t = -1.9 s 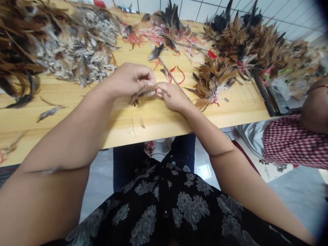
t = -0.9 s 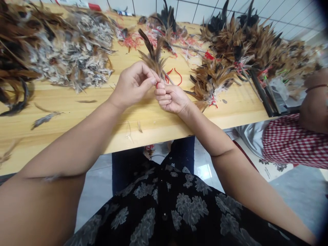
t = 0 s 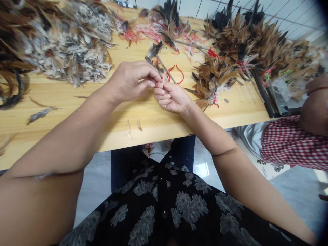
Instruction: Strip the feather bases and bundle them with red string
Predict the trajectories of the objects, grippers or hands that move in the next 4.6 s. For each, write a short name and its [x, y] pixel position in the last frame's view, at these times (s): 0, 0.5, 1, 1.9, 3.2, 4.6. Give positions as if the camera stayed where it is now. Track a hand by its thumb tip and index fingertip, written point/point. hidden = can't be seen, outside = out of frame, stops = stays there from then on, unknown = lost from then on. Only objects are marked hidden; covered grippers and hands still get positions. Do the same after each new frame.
small brown feather bundle: [155, 68] [156, 64] [161, 69] [160, 62] [154, 59] [154, 58]
red tying string: [156, 85] [155, 84] [153, 79] [160, 76] [150, 76] [156, 77]
left hand: [157, 84]/[156, 82] [158, 79]/[153, 82] [159, 73]/[149, 77] [154, 82]/[157, 72] [161, 83]/[156, 77] [150, 76]/[152, 75]
right hand: [152, 78]/[159, 84] [152, 78]/[156, 85] [148, 76]/[148, 82] [150, 81]/[160, 87] [154, 78]/[163, 82] [151, 81]/[160, 83]

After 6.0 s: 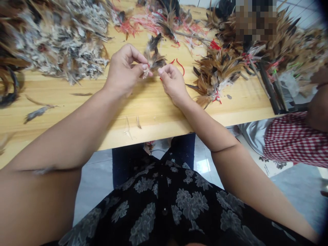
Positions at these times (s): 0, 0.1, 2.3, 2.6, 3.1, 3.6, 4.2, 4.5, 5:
small brown feather bundle: [153, 60] [154, 64] [154, 80] [154, 81] [154, 85] [165, 80] [162, 86] stops
red tying string: [149, 69] [151, 71] [154, 75] [154, 77] [155, 79] [159, 77] [159, 82] [158, 82] [158, 78]
left hand: [151, 66]/[138, 62] [153, 69]/[139, 64] [159, 73]/[148, 72] [157, 78]/[148, 75] [153, 83]/[150, 78] [155, 76]/[151, 75] [156, 79]/[154, 77] [155, 76]/[151, 75] [152, 73]/[147, 72]

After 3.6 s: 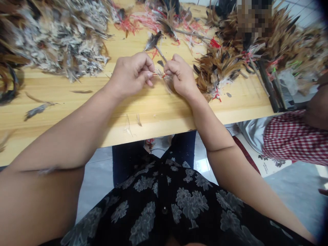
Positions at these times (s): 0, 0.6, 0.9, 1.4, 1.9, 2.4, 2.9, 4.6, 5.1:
small brown feather bundle: [165, 78] [162, 84] [162, 84] [162, 82] [160, 89] [160, 94] [166, 97] [128, 9] [211, 71]
red tying string: [159, 74] [159, 80] [158, 80] [158, 76] [157, 79] [155, 82] [156, 85] [149, 55] [215, 92]
left hand: [155, 74]/[152, 73] [156, 77]/[154, 74] [155, 74]/[151, 73] [152, 71]/[147, 70] [166, 69]/[151, 72] [164, 77]/[151, 78] [160, 81]/[152, 82] [140, 43]/[132, 35] [207, 71]/[210, 68]
right hand: [165, 71]/[165, 78] [160, 76]/[163, 80] [158, 76]/[163, 79] [158, 74]/[158, 76] [154, 78]/[159, 81] [153, 81]/[160, 82] [150, 80]/[161, 83] [157, 64]/[161, 67] unknown

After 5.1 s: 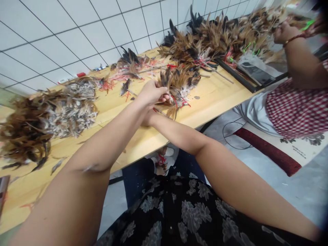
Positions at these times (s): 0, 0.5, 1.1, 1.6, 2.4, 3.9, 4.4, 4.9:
small brown feather bundle: [167, 89] [163, 98] stops
thin pink string scraps: hidden hidden [138, 75] [147, 70] [102, 23] [102, 43] hidden hidden
left hand: [167, 89]/[166, 87] [128, 86]/[130, 85] [131, 80]/[132, 79] [150, 71]/[144, 70] [98, 23]/[99, 24] [86, 37]/[83, 37] [178, 74]/[180, 77] [134, 117]/[137, 128]

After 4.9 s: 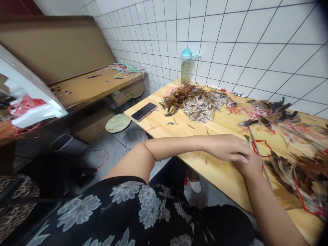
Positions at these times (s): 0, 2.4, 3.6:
thin pink string scraps: hidden [178, 79] [184, 90]
left hand: [249, 162]/[241, 170] [182, 75]/[180, 74] [244, 133]/[244, 137]

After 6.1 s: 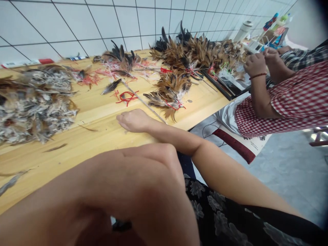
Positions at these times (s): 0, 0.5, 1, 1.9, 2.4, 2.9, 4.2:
right hand: [119, 120]/[118, 125] [117, 120]/[122, 122] [121, 118]/[125, 118] [109, 109]/[113, 111] [114, 110]/[118, 111] [114, 111]/[116, 112] [110, 118]/[110, 119]

